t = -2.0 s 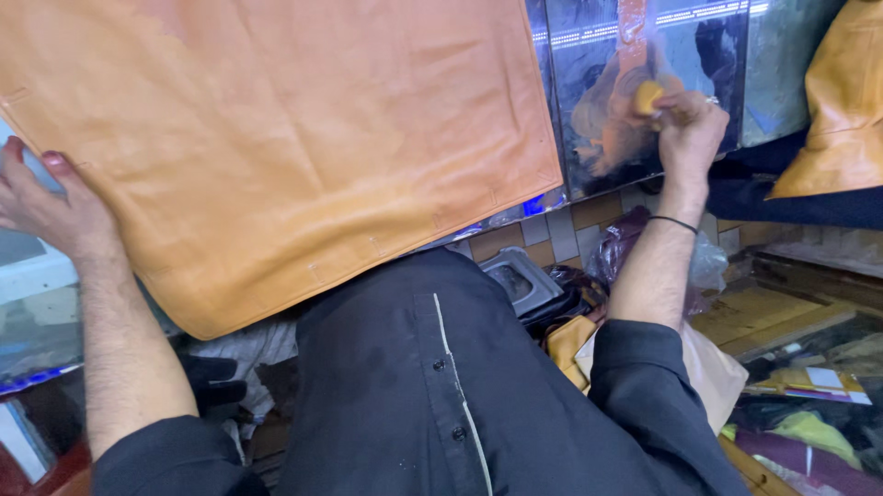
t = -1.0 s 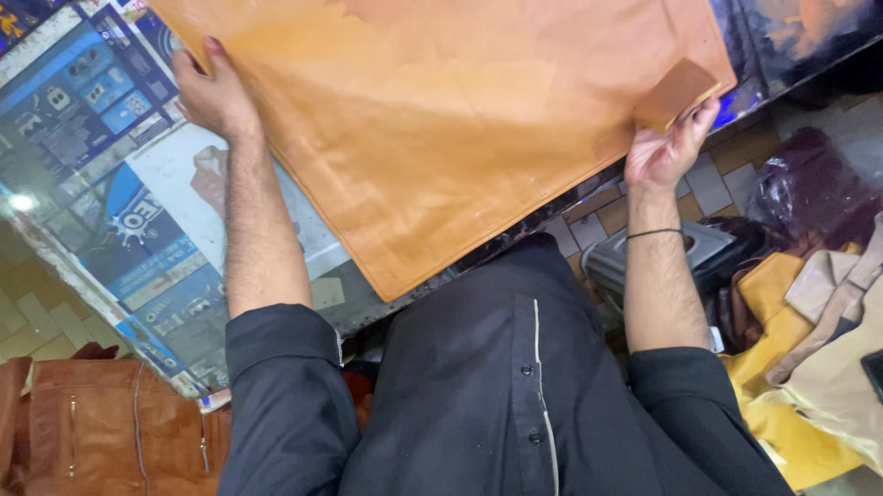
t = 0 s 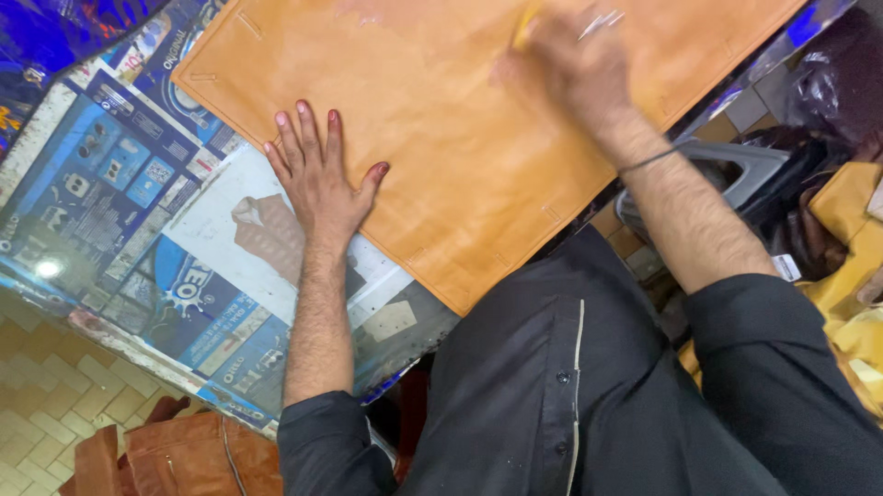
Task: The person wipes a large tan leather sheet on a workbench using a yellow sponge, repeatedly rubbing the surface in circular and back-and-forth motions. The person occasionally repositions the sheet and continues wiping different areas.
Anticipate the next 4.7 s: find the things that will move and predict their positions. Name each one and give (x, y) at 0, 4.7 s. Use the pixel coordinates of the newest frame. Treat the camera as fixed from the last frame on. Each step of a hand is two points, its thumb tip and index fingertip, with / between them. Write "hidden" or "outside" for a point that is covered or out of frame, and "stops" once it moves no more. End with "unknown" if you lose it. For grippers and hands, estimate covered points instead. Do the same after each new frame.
yellow sponge: (526, 30) outside
left hand: (386, 165)/(334, 108) (351, 176)/(310, 156)
right hand: (505, 75)/(528, 47) outside

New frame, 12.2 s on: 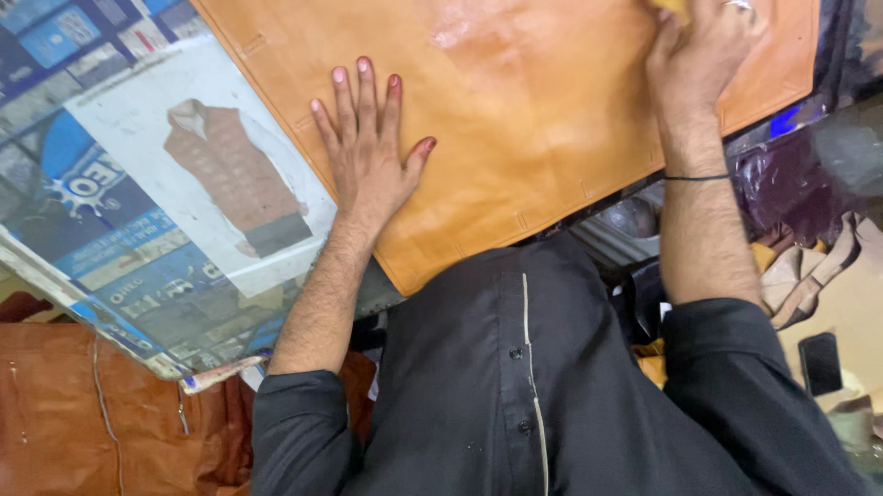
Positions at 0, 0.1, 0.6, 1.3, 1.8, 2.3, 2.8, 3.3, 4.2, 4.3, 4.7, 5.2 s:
large tan leather sheet: (497, 90) (497, 90) (497, 90) (497, 90) (497, 90) (497, 90) (497, 90) (532, 111) (523, 121) stops
yellow sponge: (669, 7) (658, 21) (631, 31) (593, 43) outside outside outside outside (580, 62) (528, 114) (577, 32) (498, 94)
left hand: (428, 135)/(388, 70) (427, 143)/(386, 79) (426, 148)/(383, 88) (430, 157)/(419, 133) (418, 139)/(387, 92) (399, 144)/(371, 113) (395, 147)/(367, 111) (446, 143)/(421, 104) (399, 193)/(369, 147) (406, 189)/(373, 145) (415, 190)/(385, 141) (412, 194)/(383, 146)
right hand: (655, 27)/outside (629, 39)/(639, 5) (507, 26)/(515, 26) (597, 77)/(601, 58) outside outside outside outside (592, 89)/(581, 80) (576, 96)/(567, 89) (576, 58)/(602, 32) (552, 91)/(549, 77)

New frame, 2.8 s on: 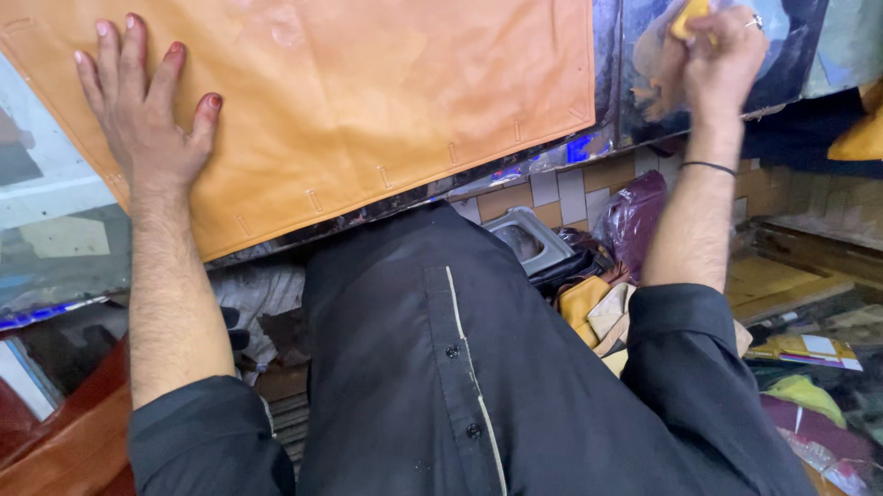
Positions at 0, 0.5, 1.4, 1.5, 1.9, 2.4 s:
large tan leather sheet: (324, 83) (347, 92) (353, 106) stops
yellow sponge: (691, 18) (704, 39) (409, 59) (361, 102) (412, 30) (332, 75)
left hand: (215, 108)/(182, 61) (281, 118)/(248, 67) (217, 160)/(179, 100) (225, 158)/(184, 100) (235, 160)/(198, 97) (230, 164)/(194, 102)
right hand: (716, 37)/(717, 21) (705, 64)/(714, 43) (421, 88)/(409, 76) (406, 92)/(395, 82) (410, 56)/(435, 36) (385, 83)/(379, 66)

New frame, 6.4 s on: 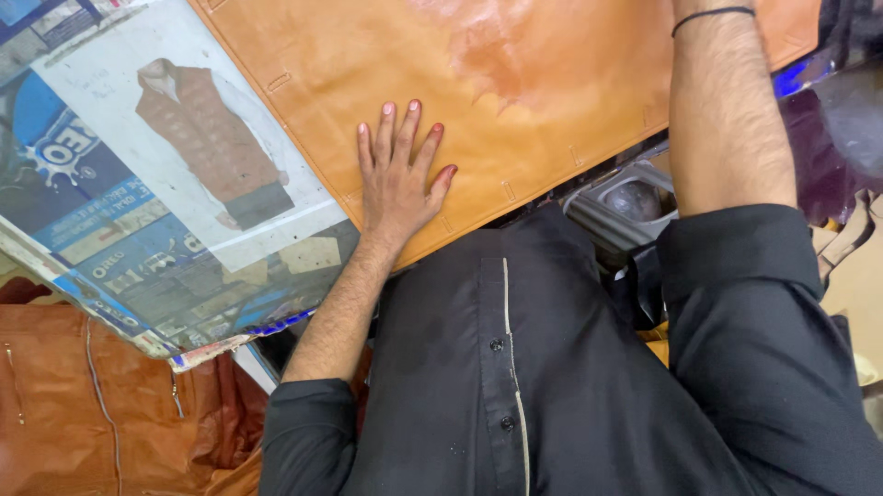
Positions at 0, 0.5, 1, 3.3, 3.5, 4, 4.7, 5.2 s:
large tan leather sheet: (490, 76) (490, 76) (490, 76) (499, 74) (482, 119) stops
yellow sponge: hidden hidden hidden outside (712, 64) (537, 115) (568, 102) (536, 143)
left hand: (450, 172)/(438, 127) (453, 174)/(441, 133) (449, 168)/(436, 128) (384, 59)/(388, 26) (428, 173)/(413, 132) (408, 190)/(383, 151) (415, 191)/(391, 152) (442, 198)/(431, 163)

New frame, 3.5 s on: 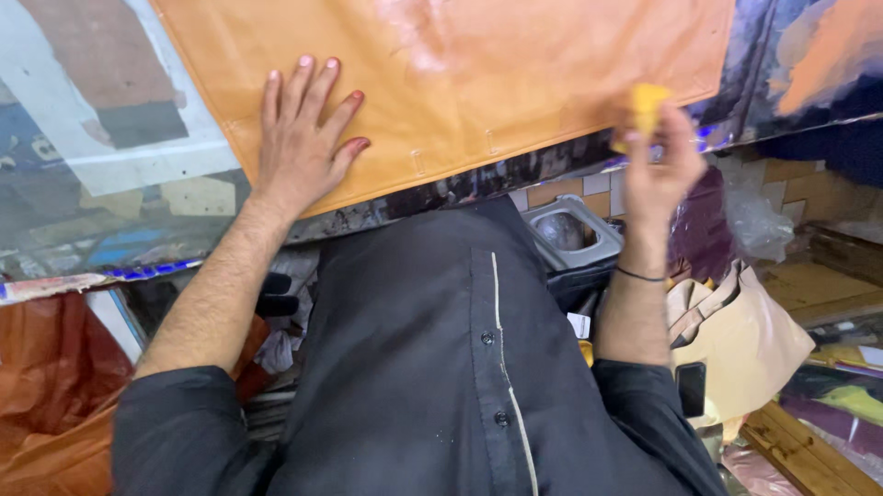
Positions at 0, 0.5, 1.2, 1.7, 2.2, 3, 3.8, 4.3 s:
yellow sponge: (640, 113) (481, 117) (512, 111) (475, 143) (535, 133) (499, 108) (506, 138) (582, 82)
left hand: (363, 147)/(355, 99) (338, 159)/(319, 111) (345, 161)/(327, 114) (372, 177)/(368, 137) (370, 176)/(363, 138) (359, 165)/(355, 127) (355, 167)/(351, 130) (362, 169)/(357, 131)
right hand: (640, 126)/(665, 107) (518, 120)/(507, 114) (526, 120)/(522, 118) (508, 152)/(495, 150) (532, 146)/(523, 151) (509, 129)/(515, 112) (541, 144)/(532, 135) (567, 114)/(568, 94)

